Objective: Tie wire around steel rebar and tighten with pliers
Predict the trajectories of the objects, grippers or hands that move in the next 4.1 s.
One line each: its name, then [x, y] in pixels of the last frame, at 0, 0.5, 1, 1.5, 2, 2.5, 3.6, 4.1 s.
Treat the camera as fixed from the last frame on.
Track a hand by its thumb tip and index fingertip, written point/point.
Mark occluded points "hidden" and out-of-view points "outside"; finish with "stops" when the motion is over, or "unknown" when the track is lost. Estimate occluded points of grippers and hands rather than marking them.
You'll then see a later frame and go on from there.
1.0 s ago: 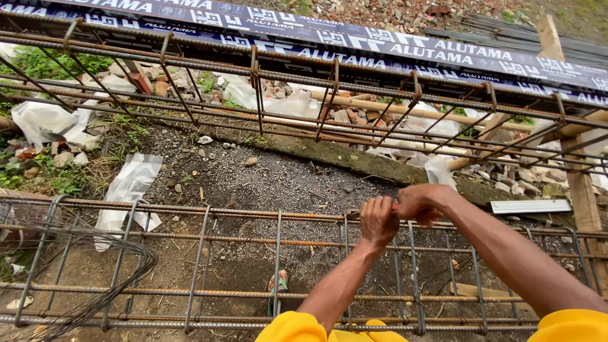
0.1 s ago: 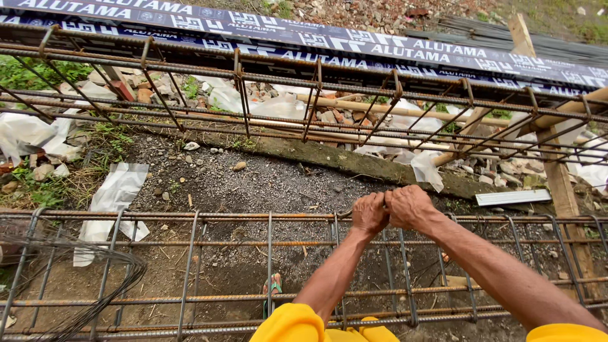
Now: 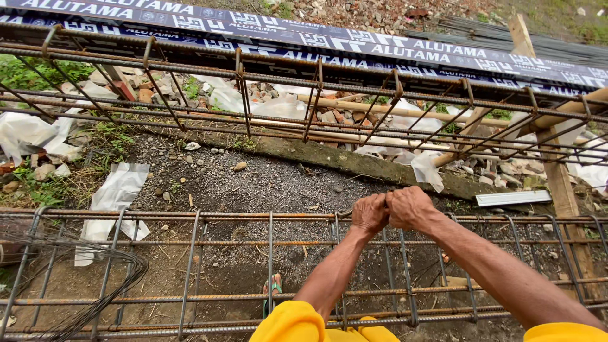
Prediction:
pliers with red-orange handles: hidden hidden [368, 304] outside outside outside outside outside
short piece of tie wire: hidden hidden hidden hidden outside outside outside [278, 327]
left hand: [390, 209]/[384, 207] [397, 238]/[388, 241] [350, 292]/[346, 298] outside outside outside outside [273, 334]/[278, 338]
right hand: [395, 211]/[401, 209] [395, 241]/[406, 244] [384, 318]/[379, 308] outside outside outside outside outside

